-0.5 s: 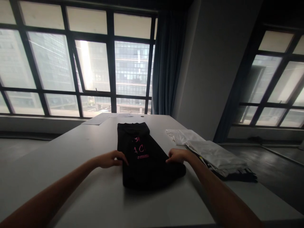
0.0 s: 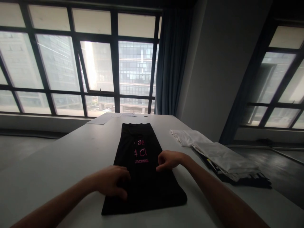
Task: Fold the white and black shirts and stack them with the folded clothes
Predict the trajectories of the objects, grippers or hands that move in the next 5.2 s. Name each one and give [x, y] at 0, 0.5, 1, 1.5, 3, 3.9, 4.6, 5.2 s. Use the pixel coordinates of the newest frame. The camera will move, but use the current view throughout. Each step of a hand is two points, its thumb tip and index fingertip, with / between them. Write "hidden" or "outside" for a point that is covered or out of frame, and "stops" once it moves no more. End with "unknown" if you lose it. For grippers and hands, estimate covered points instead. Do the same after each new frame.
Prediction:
black shirt with pink lettering: [142, 162] [141, 162] [140, 162] [141, 160] [140, 163] [139, 152] stops
left hand: [125, 197]/[129, 183] [126, 218]/[129, 202] [126, 212]/[128, 209] [114, 170]/[120, 166] [116, 178]/[126, 182] [118, 161]/[119, 153] [120, 162]/[119, 160] [121, 158]/[121, 149]
right hand: [156, 171]/[162, 168] [155, 161]/[157, 165] [170, 205]/[160, 187] [176, 168]/[162, 162] [169, 170]/[164, 173] [160, 156]/[159, 149] [166, 168]/[166, 160] [164, 158]/[162, 154]

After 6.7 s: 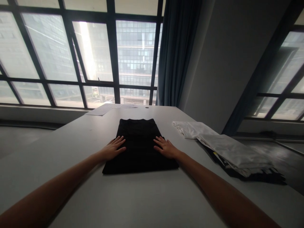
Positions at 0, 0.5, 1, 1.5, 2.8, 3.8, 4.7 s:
left hand: [126, 148]/[126, 140] [116, 148]/[118, 140] [118, 138]/[117, 132] [119, 142]/[114, 133] [111, 152]/[117, 139] [111, 142]/[113, 144] [117, 145]/[117, 138]
right hand: [153, 147]/[153, 140] [163, 144]/[160, 139] [162, 142]/[161, 136] [161, 141]/[161, 135] [170, 144]/[163, 138] [174, 142]/[171, 144] [165, 147]/[163, 139]

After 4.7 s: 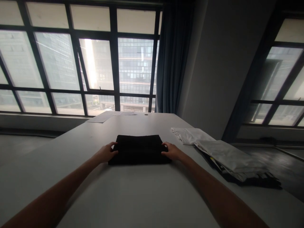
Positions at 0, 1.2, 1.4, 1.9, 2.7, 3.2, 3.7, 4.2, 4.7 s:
black shirt with pink lettering: [140, 149] [140, 150] [140, 150] [145, 177] [144, 169] [143, 172] [145, 170] [143, 174] [146, 172]
left hand: [117, 151]/[117, 145] [119, 149]/[118, 142] [116, 150]/[118, 145] [116, 163]/[115, 164] [121, 146]/[118, 145] [139, 167]/[142, 155] [131, 158]/[130, 148] [142, 181]/[149, 167] [136, 203]/[154, 181]
right hand: [163, 153]/[162, 145] [162, 151]/[165, 145] [162, 152]/[163, 146] [175, 170]/[175, 167] [164, 145]/[166, 146] [143, 163]/[143, 152] [157, 152]/[160, 146] [145, 162]/[144, 153] [154, 153]/[155, 146]

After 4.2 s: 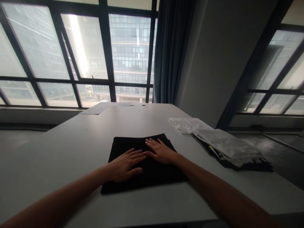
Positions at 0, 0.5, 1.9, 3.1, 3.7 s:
black shirt with pink lettering: [143, 163] [146, 162] [152, 152] [188, 123] [190, 123]
left hand: [143, 171]/[149, 157] [138, 192]/[155, 171] [119, 143]/[119, 135] [118, 147]/[119, 140] [118, 147]/[118, 140]
right hand: [145, 152]/[143, 143] [153, 143]/[154, 135] [144, 129]/[145, 130] [192, 119]/[198, 117] [178, 123]/[185, 121]

